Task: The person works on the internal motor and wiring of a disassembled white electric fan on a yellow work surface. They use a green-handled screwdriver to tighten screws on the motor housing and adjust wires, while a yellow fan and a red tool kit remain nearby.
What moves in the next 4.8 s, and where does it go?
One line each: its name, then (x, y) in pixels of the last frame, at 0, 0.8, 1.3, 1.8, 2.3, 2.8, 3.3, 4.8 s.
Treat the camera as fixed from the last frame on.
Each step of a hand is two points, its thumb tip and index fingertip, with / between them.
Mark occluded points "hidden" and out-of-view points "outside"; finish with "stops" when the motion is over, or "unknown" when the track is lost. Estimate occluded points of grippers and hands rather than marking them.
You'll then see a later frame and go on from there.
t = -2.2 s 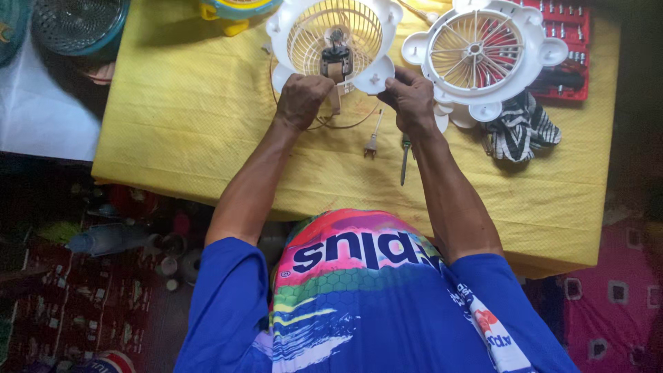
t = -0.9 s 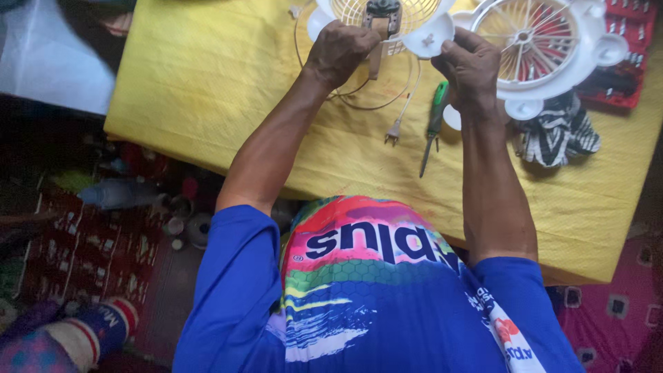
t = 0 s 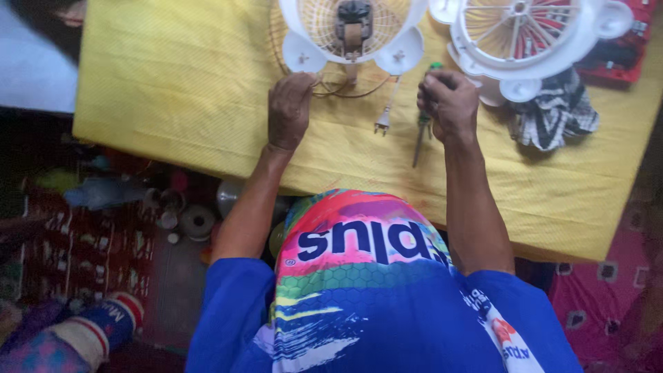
left hand: (312, 87)/(312, 76) (300, 126)/(294, 109) (336, 102)/(327, 88) (348, 83)/(341, 71) (349, 51)/(351, 33) (347, 12)/outside (357, 28)/(374, 8) (365, 38)/(376, 19)
right hand: (427, 78)/(427, 75) (333, 123)/(334, 123) (341, 110)/(342, 104) (354, 87)/(355, 79) (386, 42)/(388, 37) (382, 14)/(382, 10) (382, 26)/(382, 24) (377, 36)/(376, 32)

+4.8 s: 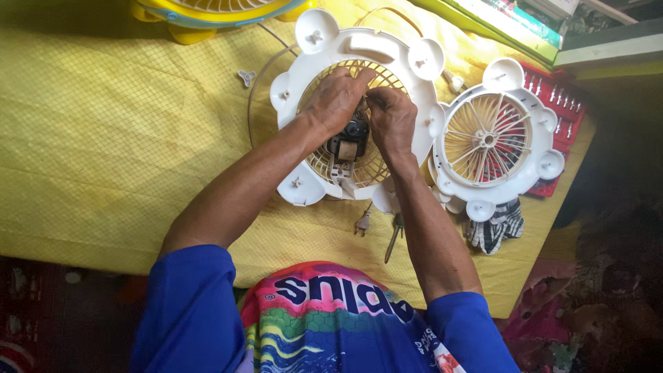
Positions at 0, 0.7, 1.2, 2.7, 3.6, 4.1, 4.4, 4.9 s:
white fan housing with motor: (354, 116) (356, 120) (357, 120) (361, 121) (367, 117) (413, 115) stops
left hand: (355, 92)/(371, 76) (354, 94)/(370, 78) (354, 96)/(371, 78) (355, 98)/(371, 79) (349, 85)/(370, 70) (357, 74)/(377, 58) (406, 82)/(420, 57) (436, 208)/(444, 195)
right hand: (370, 98)/(369, 93) (368, 100)/(368, 96) (368, 101)/(368, 97) (370, 101)/(371, 96) (397, 95)/(395, 88) (461, 129)/(457, 117) (506, 159)/(504, 146) (487, 182)/(479, 171)

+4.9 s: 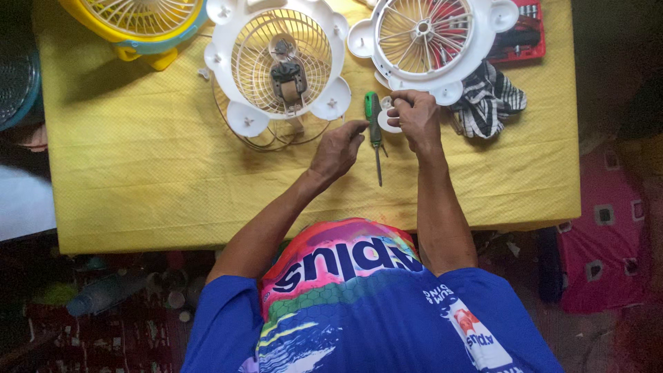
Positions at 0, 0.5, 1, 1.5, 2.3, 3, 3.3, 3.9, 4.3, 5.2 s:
white fan housing with motor: (282, 64) (282, 64) (282, 64) (282, 64) (282, 64) (259, 52) stops
green-handled screwdriver: (374, 131) (371, 130) (367, 136) (379, 135) outside outside outside outside stops
left hand: (362, 137)/(365, 123) (376, 142)/(364, 127) (368, 146)/(353, 123) (379, 152)/(362, 136) (256, 73)/(265, 52) (272, 73)/(271, 33) stops
right hand: (397, 98)/(390, 94) (392, 119)/(384, 116) (385, 126)/(383, 121) (384, 116)/(405, 82) (325, 5)/outside (312, 10)/outside (310, 14)/outside (311, 17)/outside (312, 18)/outside (312, 21)/outside

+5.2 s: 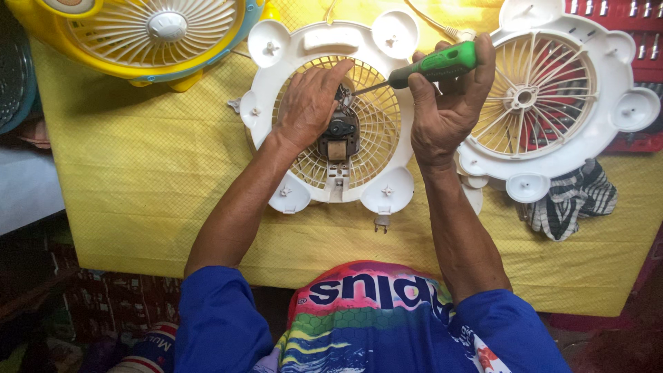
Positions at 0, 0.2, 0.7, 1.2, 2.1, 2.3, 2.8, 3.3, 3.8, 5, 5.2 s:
green-handled screwdriver: (416, 72) (417, 72) (418, 71) (419, 71) (419, 70) (421, 70) (421, 69) (421, 70) (418, 69) (404, 70) (399, 77)
right hand: (412, 79)/(478, 49) (412, 80)/(481, 49) (413, 80)/(483, 49) (414, 80)/(483, 51) (416, 78)/(485, 49) (415, 78)/(484, 49) (417, 78)/(488, 50) (418, 80)/(489, 52) (412, 81)/(481, 50) (396, 88)/(458, 48) (394, 87)/(456, 50)

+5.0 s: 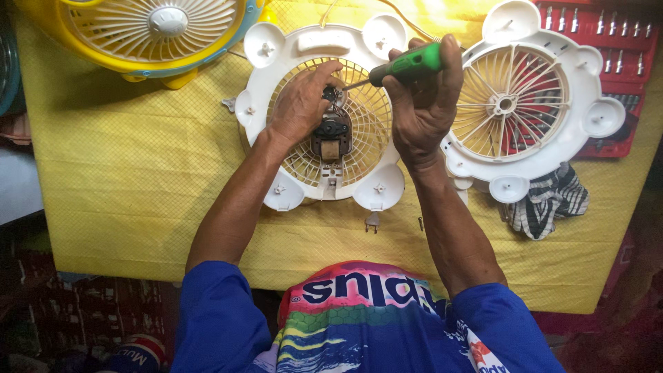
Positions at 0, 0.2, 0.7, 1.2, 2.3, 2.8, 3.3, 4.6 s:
white fan housing with motor: (327, 117) (329, 118) (328, 121) (330, 123) (331, 120) (335, 113) (334, 109) (334, 102)
green-handled screwdriver: (396, 69) (390, 76) (381, 83) (372, 83) (326, 88) (329, 85) (313, 91) (327, 80)
left hand: (328, 105)/(339, 67) (331, 104)/(341, 67) (331, 103)/(342, 70) (328, 99)/(343, 73) (340, 99)/(344, 70) (331, 87)/(344, 61) (332, 81)/(342, 57) (334, 70)/(345, 51)
right hand: (387, 87)/(446, 49) (385, 87)/(443, 52) (381, 96)/(434, 61) (369, 96)/(411, 57) (327, 95)/(322, 55) (348, 87)/(334, 45) (331, 93)/(314, 47) (333, 81)/(333, 30)

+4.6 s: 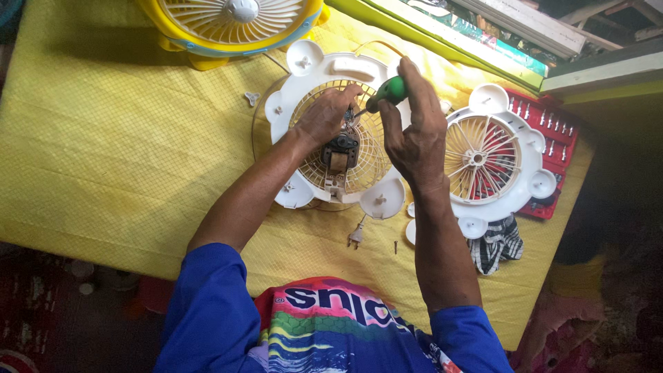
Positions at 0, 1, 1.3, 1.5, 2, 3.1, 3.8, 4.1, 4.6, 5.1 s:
white fan housing with motor: (340, 132) (338, 127) (339, 128) (340, 127) (363, 117) (363, 117) (363, 117) (363, 117) (363, 117) (353, 106)
green-handled screwdriver: (381, 97) (383, 101) (382, 100) (387, 105) (441, 139) (422, 229) (406, 228) (393, 228) (375, 235) (375, 235)
left hand: (345, 107)/(360, 94) (349, 110)/(359, 90) (346, 109)/(359, 90) (347, 108)/(359, 87) (338, 123)/(346, 99) (359, 226)/(361, 211) (351, 161)/(348, 150) (343, 147)/(342, 141) (294, 174)/(288, 150) (282, 145)/(278, 125)
right hand: (380, 101)/(404, 62) (380, 103)/(399, 65) (374, 106)/(404, 66) (371, 108)/(405, 78) (455, 144)/(488, 129) (456, 222)/(461, 210) (427, 222)/(437, 206) (415, 219)/(429, 205) (413, 202)/(418, 187) (397, 176)/(396, 154)

